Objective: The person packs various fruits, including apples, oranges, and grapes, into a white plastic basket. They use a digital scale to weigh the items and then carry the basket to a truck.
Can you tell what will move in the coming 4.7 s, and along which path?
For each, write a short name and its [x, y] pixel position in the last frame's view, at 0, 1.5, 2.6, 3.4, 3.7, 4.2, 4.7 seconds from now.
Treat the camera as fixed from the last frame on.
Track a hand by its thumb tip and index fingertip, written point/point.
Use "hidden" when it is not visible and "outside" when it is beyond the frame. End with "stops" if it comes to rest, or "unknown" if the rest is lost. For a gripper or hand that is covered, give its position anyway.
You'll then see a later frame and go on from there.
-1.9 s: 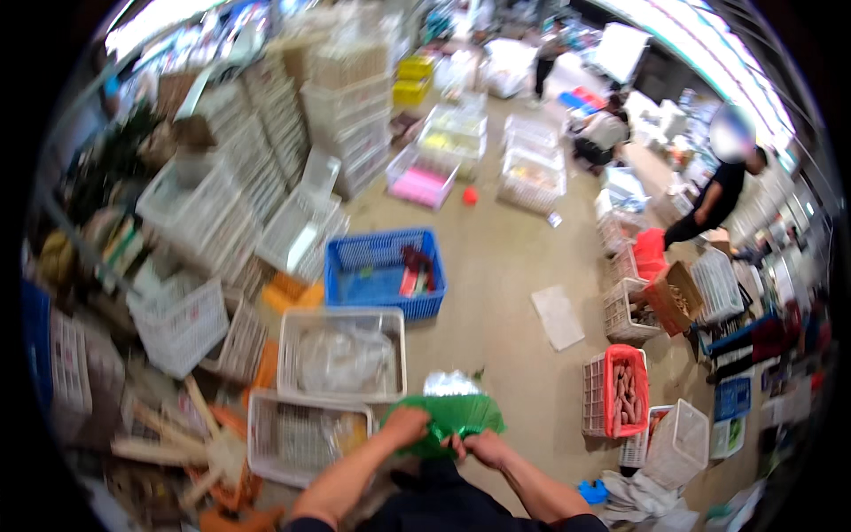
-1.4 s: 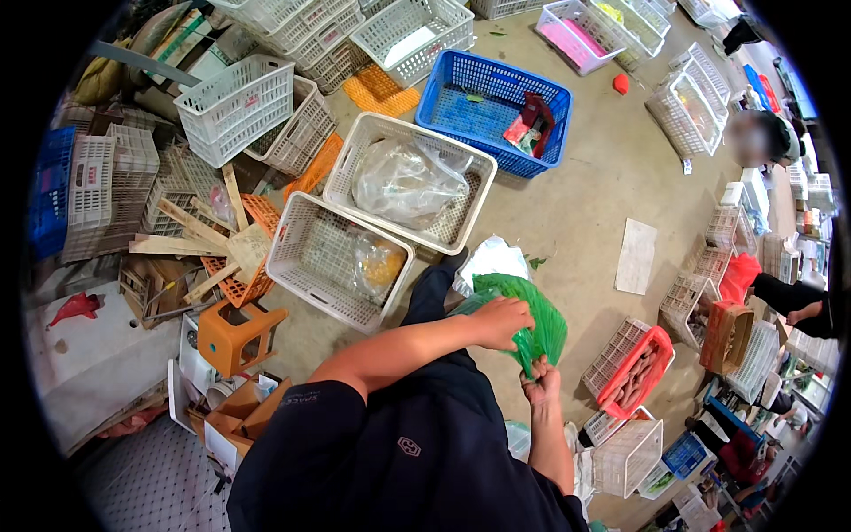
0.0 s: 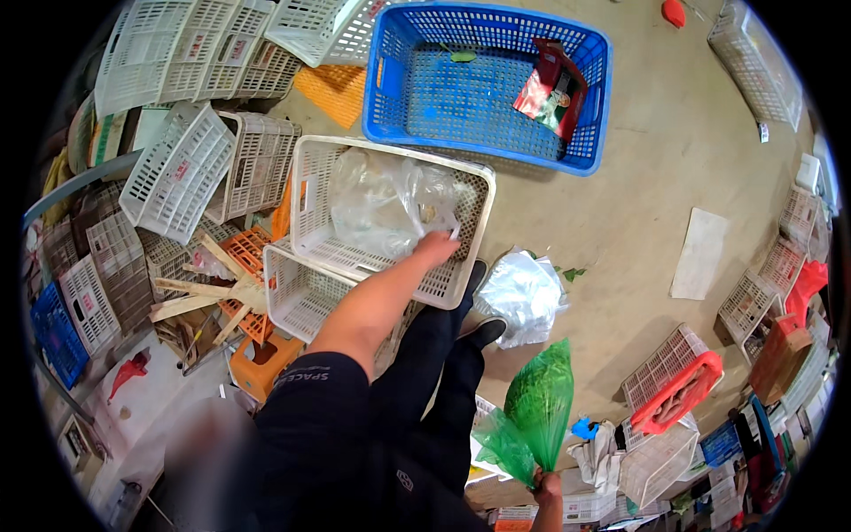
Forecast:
green plastic bag of vegetables: [536, 410] [751, 323] [810, 235] hidden hidden hidden hidden
clear plastic bag of produce: [392, 202] [607, 184] hidden hidden hidden hidden hidden
right hand: [540, 473]/[539, 470] [752, 383]/[750, 381] [815, 277]/[813, 280] unknown

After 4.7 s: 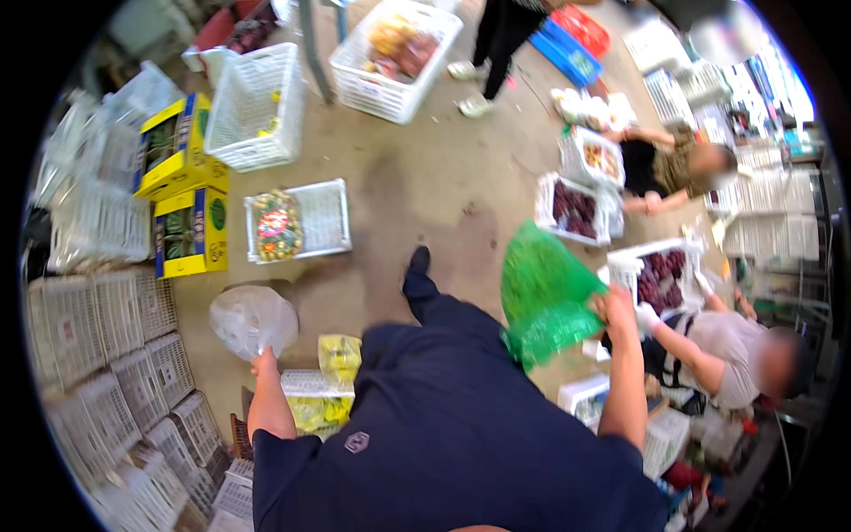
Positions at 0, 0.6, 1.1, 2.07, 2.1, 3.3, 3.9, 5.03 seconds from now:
green plastic bag of vegetables: [547, 293] [490, 72] [422, 2] [403, 41] [403, 41] [402, 53] [404, 59] [400, 62]
clear plastic bag of produce: [254, 321] [248, 293] stops
left hand: [271, 343]/[261, 355] [312, 192]/[302, 198] [308, 127]/[303, 136] [372, 126]/[368, 139] [371, 125]/[366, 139] [370, 125]/[366, 139] [372, 116]/[366, 129] [387, 142]/[383, 154]
right hand: [604, 297]/[599, 298] [548, 85]/[539, 80] [458, 9]/[452, 7] [420, 49]/[416, 48] [420, 50]/[417, 49] [421, 40]/[423, 37] [448, 70]/[448, 68] [415, 68]/[432, 66]

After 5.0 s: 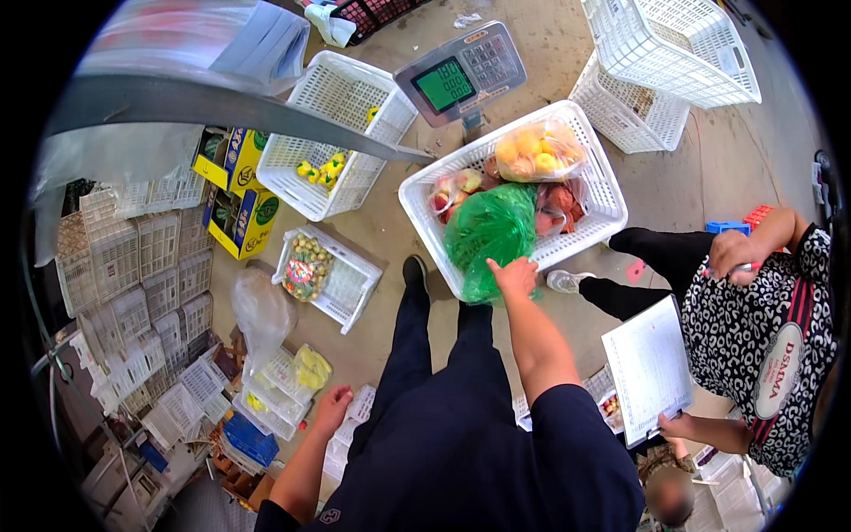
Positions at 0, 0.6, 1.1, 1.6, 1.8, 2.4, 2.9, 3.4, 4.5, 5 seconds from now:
left hand: [350, 393]/[349, 388] [354, 391]/[354, 386] [356, 384]/[356, 378] [361, 394]/[362, 388] [362, 398]/[363, 393] [358, 380]/[358, 376] [346, 339]/[347, 333] [313, 302]/[315, 299] [377, 330]/[377, 319] [387, 336]/[385, 327]
right hand: [496, 261]/[526, 264] [492, 258]/[496, 259] [505, 250]/[516, 239] [497, 91]/[517, 65] [500, 88]/[515, 59] [524, 144]/[535, 132] [527, 361]/[529, 362] [492, 358]/[492, 356] [452, 437]/[451, 435] [460, 441]/[460, 439]

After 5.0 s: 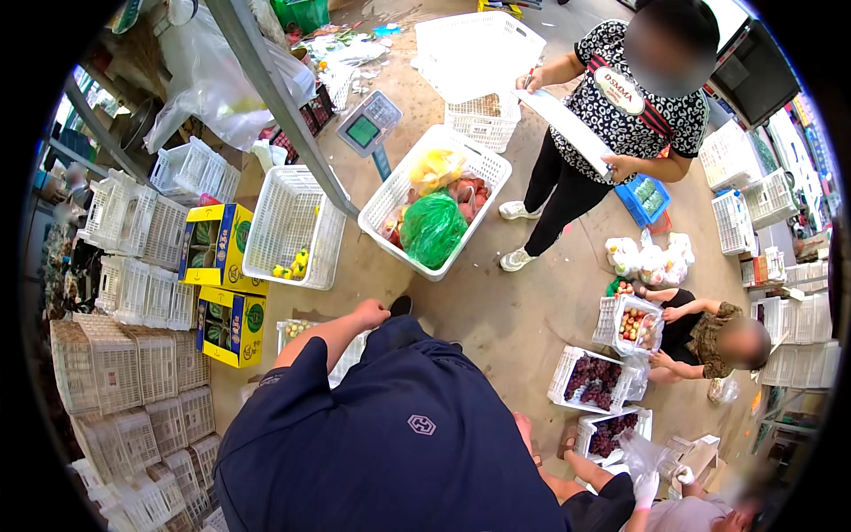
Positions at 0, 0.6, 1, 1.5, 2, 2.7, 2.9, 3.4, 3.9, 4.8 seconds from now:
left hand: [389, 314]/[385, 314] [376, 277]/[373, 278] [378, 259]/[375, 259] [383, 253]/[379, 253] [373, 240]/[371, 239] [392, 242]/[390, 241] [394, 236]/[393, 237] [417, 242]/[415, 245] [405, 261]/[404, 258] [388, 268]/[390, 264]
right hand: [514, 413]/[513, 413] [491, 390]/[490, 390] [468, 397]/[467, 397] [445, 401]/[439, 402] [440, 384]/[437, 383] [437, 397]/[432, 398] [431, 397]/[425, 398] [423, 411]/[415, 411] [441, 430]/[434, 433] [487, 406]/[485, 409]

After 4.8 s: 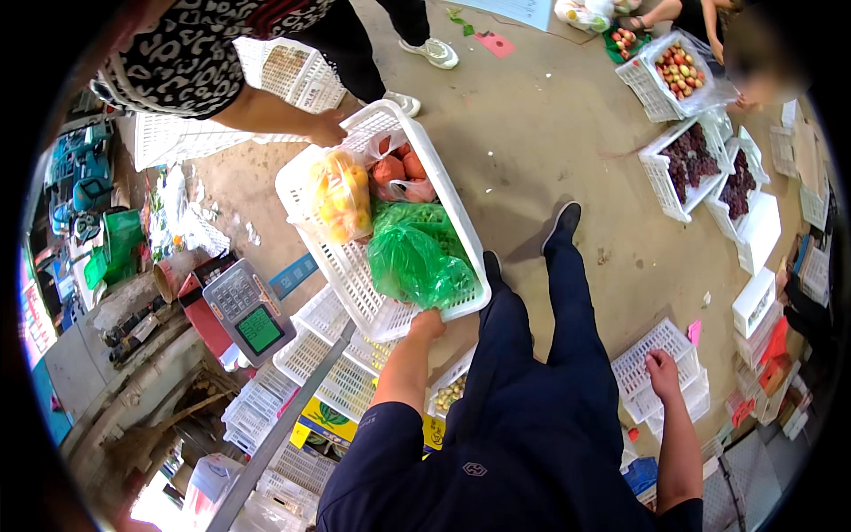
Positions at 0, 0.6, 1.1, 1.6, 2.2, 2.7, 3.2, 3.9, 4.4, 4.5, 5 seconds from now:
white plastic basket of bagged fruit: [383, 222] [390, 213] [431, 158] [488, 62] outside outside outside outside hidden hidden hidden
left hand: [440, 326]/[435, 314] [452, 320]/[449, 311] [529, 281]/[517, 273] [620, 160]/[578, 175] [521, 3]/[491, 27] outside outside outside unknown
right hand: [649, 357]/[649, 356] [654, 343]/[653, 344] [676, 324]/[672, 328] [708, 221]/[704, 223] [686, 230]/[687, 230] outside outside outside unknown

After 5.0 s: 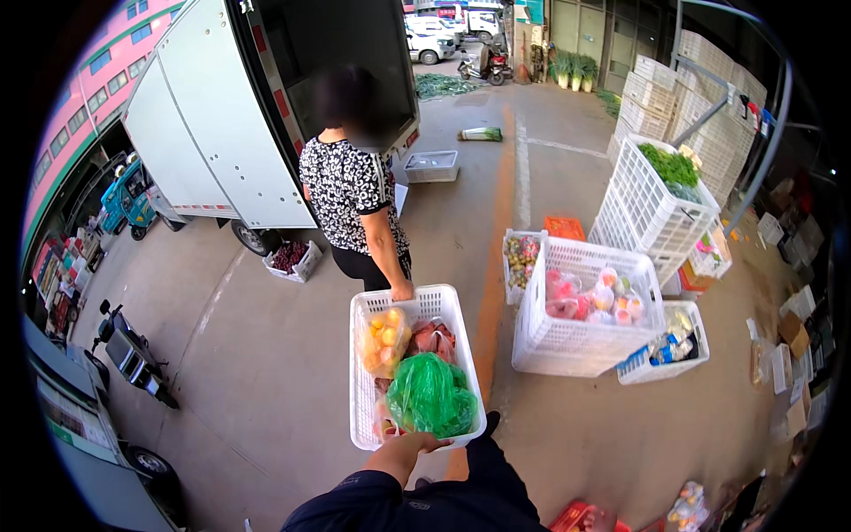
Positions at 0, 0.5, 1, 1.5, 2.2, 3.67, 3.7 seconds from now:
white plastic basket of bagged fruit: [416, 368] [431, 275] [461, 230] [475, 158] [441, 95] [372, 107] [371, 107]
left hand: [451, 441]/[433, 442] [483, 325]/[467, 337] [510, 263]/[498, 282] [504, 160]/[501, 170] [451, 87]/[452, 88] [387, 108]/[376, 106] [386, 108]/[376, 107]
right hand: [593, 510]/[592, 510] [555, 304]/[555, 303] [534, 259]/[532, 260] [490, 209]/[483, 229] [459, 103]/[449, 106] [402, 98]/[402, 103] [401, 98]/[401, 104]

